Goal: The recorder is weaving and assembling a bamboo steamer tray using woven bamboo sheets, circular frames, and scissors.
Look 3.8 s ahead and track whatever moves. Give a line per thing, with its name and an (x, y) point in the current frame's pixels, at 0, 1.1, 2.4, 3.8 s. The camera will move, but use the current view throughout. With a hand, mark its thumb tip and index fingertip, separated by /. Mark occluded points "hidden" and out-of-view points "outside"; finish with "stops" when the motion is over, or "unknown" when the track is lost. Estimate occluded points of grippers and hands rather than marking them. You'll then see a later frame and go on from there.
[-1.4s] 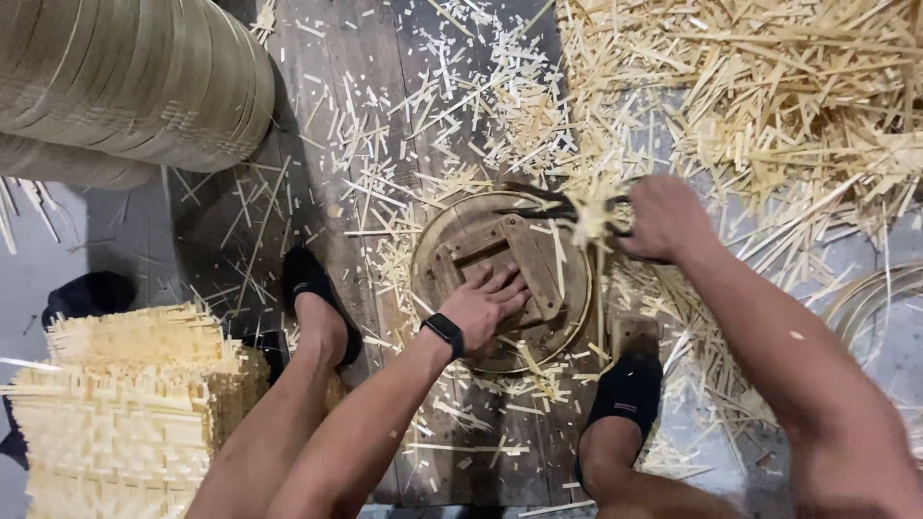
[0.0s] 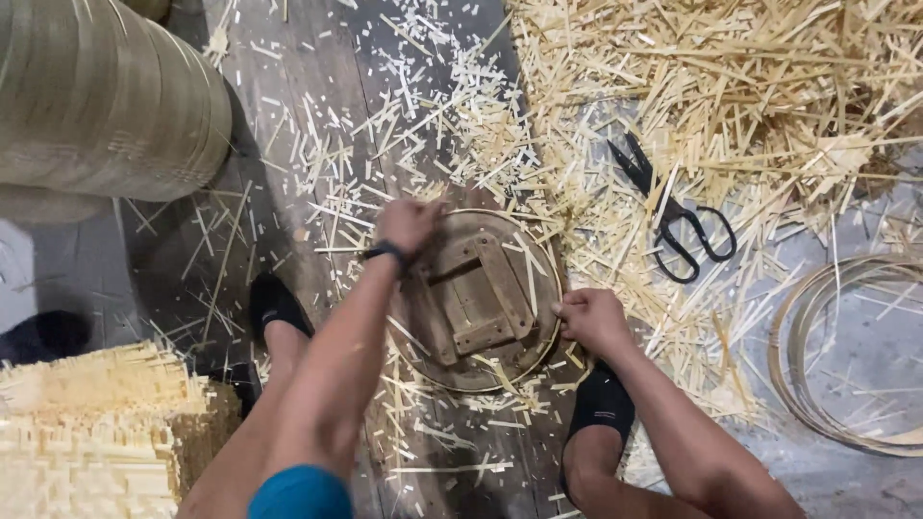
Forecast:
round wooden mold: (477, 297) (482, 272) (531, 277) (496, 263)
round woven bamboo tray: (477, 301) (480, 279) (389, 203) outside
left hand: (445, 209)/(439, 227) (439, 349)/(429, 358) (246, 175)/(269, 233) outside
right hand: (557, 306)/(567, 304) (554, 322)/(559, 318) (567, 289)/(538, 274) (579, 333)/(580, 330)

